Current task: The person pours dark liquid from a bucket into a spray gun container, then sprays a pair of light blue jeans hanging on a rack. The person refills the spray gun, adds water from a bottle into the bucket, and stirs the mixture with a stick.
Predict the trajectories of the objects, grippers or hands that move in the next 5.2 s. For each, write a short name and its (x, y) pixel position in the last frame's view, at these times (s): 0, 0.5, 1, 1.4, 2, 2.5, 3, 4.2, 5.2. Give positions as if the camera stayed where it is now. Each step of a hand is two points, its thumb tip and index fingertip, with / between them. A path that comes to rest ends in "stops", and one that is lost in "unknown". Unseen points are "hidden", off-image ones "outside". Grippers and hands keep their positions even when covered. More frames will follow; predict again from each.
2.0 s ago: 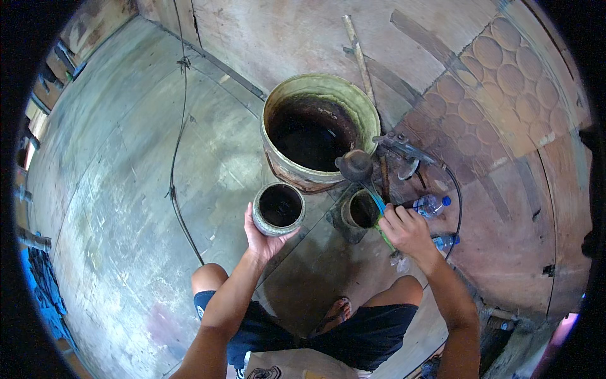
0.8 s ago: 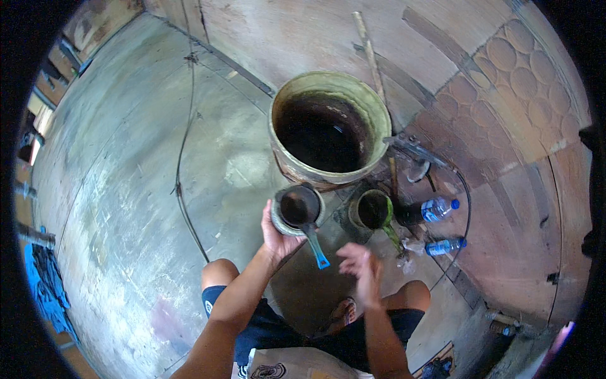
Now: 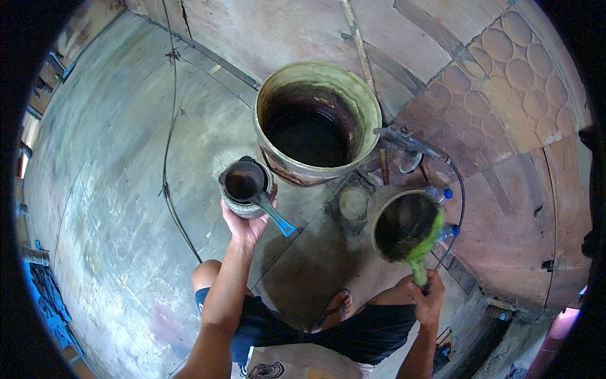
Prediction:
metal spray gun cup: (246, 192) (251, 189) (255, 193) (260, 190) (267, 183) stops
small strainer with blue handle: (246, 184) (254, 171) (261, 177) (266, 174) (275, 167) (276, 167) stops
green plastic dipper: (407, 227) (315, 120) (309, 135) (310, 140) (306, 119) (313, 121) (296, 132) (292, 129) (284, 125)
left hand: (226, 191)/(256, 174) (221, 191)/(255, 173) (224, 194)/(256, 178) (227, 192)/(259, 177) (229, 187)/(263, 172) (234, 183)/(263, 169) stops
right hand: (409, 284)/(419, 275) (352, 144)/(347, 129) (322, 142)/(321, 143) (326, 155)/(324, 144) (360, 149)/(357, 130) (377, 166)/(378, 140) (366, 176)/(367, 149) (363, 179)/(361, 152) (364, 195)/(350, 169)

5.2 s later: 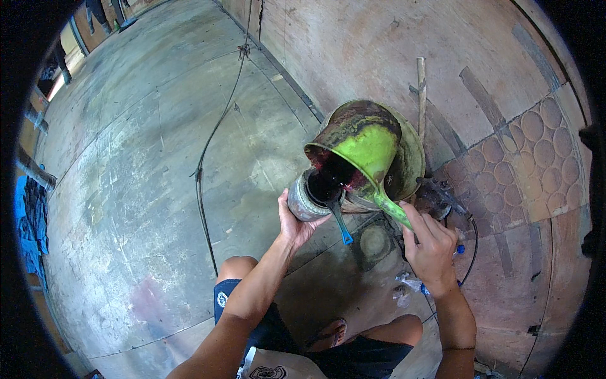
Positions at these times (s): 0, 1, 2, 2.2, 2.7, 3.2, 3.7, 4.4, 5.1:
metal spray gun cup: (311, 197) (319, 220) (332, 230) (331, 230) (332, 228) (327, 232) (337, 256) (330, 254) (281, 331)
small strainer with blue handle: (325, 190) (325, 218) (347, 231) (346, 229) (363, 232) (383, 241) hidden hidden hidden
green plastic dipper: (353, 152) (405, 248) (385, 240) stops
metal spray gun with lid and hose: (439, 196) (439, 196) (439, 196) (439, 196) (439, 196) (439, 196) (439, 196) (440, 176) hidden
left hand: (285, 188)/(313, 183) (293, 202)/(326, 204) (315, 214)/(340, 218) (315, 213)/(340, 219) (316, 212)/(340, 217) (311, 216)/(338, 223) (306, 238)/(337, 236) (287, 250)/(322, 236) (189, 317)/(254, 285)
right hand: (407, 228)/(405, 203) (391, 299)/(397, 291) (346, 280)/(345, 272) (345, 277)/(345, 271) (355, 281)/(356, 274) (379, 259)/(378, 257) (439, 203)/(445, 181) (444, 181)/(447, 174) (583, 172)/(568, 161)

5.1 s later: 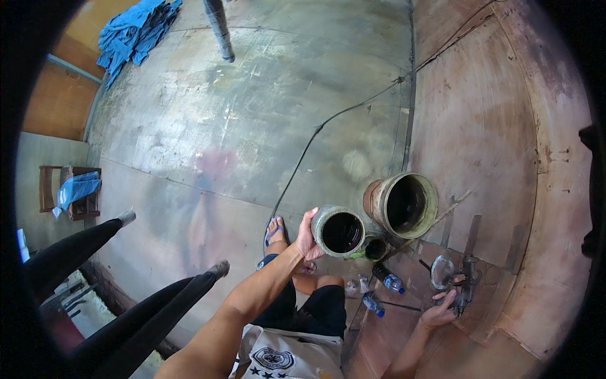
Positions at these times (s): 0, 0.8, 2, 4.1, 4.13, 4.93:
metal spray gun cup: (338, 232) (331, 191) (134, 56) hidden hidden hidden
metal spray gun with lid and hose: (462, 284) (447, 168) hidden hidden hidden hidden
left hand: (315, 208)/(341, 214) (291, 166)/(333, 171) (117, 67)/(143, 49) outside outside unknown
right hand: (456, 290)/(457, 284) (436, 242)/(439, 199) outside unknown

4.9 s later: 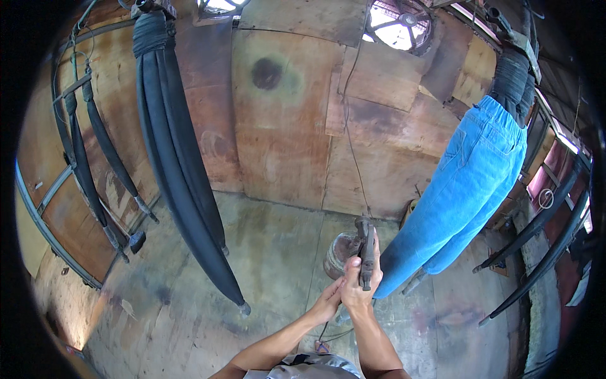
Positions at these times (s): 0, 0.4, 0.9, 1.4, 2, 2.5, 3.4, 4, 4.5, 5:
metal spray gun cup: (342, 257) (332, 235) (329, 236) (340, 288) hidden hidden hidden hidden (445, 353) (443, 353)
metal spray gun with lid and hose: (365, 248) (350, 228) (347, 229) (355, 274) (422, 340) (466, 329) (461, 332) (463, 338) (457, 342) (455, 341)
light blue jeans: (464, 185) (464, 185) (464, 185) (464, 185) (470, 176) (459, 167) (471, 170) (454, 163) (467, 164) (470, 165)
inflatable leg form with metal crossbar: (514, 76) (514, 76) (514, 76) (514, 76) (519, 81) (489, 60) (495, 61) (475, 53) (485, 59) (487, 59)
left hand: (345, 283)/(355, 280) (336, 265)/(345, 265) (316, 260)/(322, 265) (289, 229)/(287, 242) (502, 55)/(500, 23) (462, 36)/(449, 13) unknown
right hand: (352, 255)/(375, 230) (336, 234)/(361, 210) (330, 237)/(355, 210) (344, 280)/(358, 255) (422, 347)/(415, 342) (464, 340)/(459, 347) (458, 336)/(450, 342) (458, 341)/(452, 346) (453, 345)/(448, 350) (451, 344)/(446, 349)

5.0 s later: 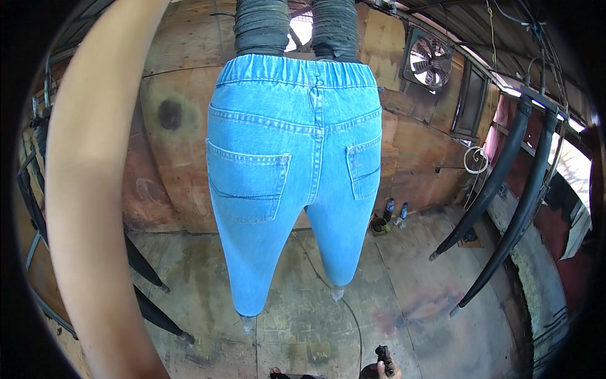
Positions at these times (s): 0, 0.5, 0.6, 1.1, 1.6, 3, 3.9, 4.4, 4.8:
metal spray gun cup: (370, 373) (372, 367) (376, 366) (382, 370) outside (446, 322) (443, 316) (445, 313) (437, 321)
metal spray gun with lid and hose: (384, 359) (387, 352) (390, 351) (396, 350) (407, 359) (463, 311) (461, 306) (464, 302) (457, 311)
inflatable leg form with metal crossbar: (297, 23) (298, 21) (299, 22) (301, 35) stops
right hand: (377, 364)/(376, 368) (381, 357)/(378, 359) (384, 355)/(381, 357) (393, 355)/(394, 348) (402, 363)/(408, 354) (463, 317)/(465, 299) (460, 312)/(463, 294) (462, 308)/(465, 291) (455, 316)/(461, 299)

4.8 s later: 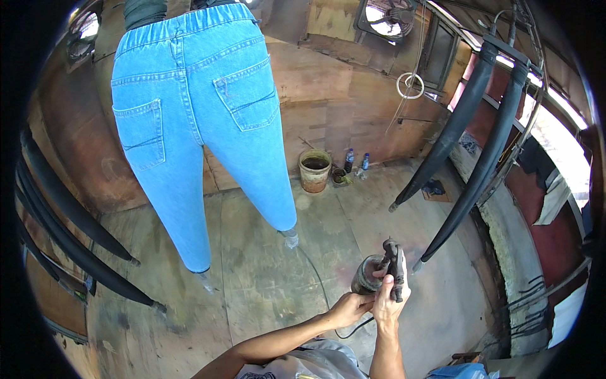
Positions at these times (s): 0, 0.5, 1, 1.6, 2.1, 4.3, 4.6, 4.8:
metal spray gun cup: (369, 276) (341, 295) (322, 298) (317, 250) (277, 158) (336, 269) (358, 283) hidden
metal spray gun with lid and hose: (394, 266) (370, 284) (355, 279) (382, 199) (361, 78) (358, 260) (377, 274) (381, 277)
light blue jeans: (200, 118) (200, 118) (200, 118) (211, 122) (212, 120) hidden (210, 114) (210, 114)
inflatable leg form with metal crossbar: (175, 7) (175, 7) (175, 7) outside outside hidden hidden outside
left hand: (374, 306)/(378, 300) (351, 322)/(355, 316) (334, 330)/(341, 322) unknown
right hand: (388, 272)/(400, 253) (362, 290)/(380, 271) (353, 288)/(359, 269) (387, 218)/(370, 193) (394, 86)/(353, 82) (347, 266)/(369, 243) (365, 279)/(386, 259) (369, 285)/(388, 265)

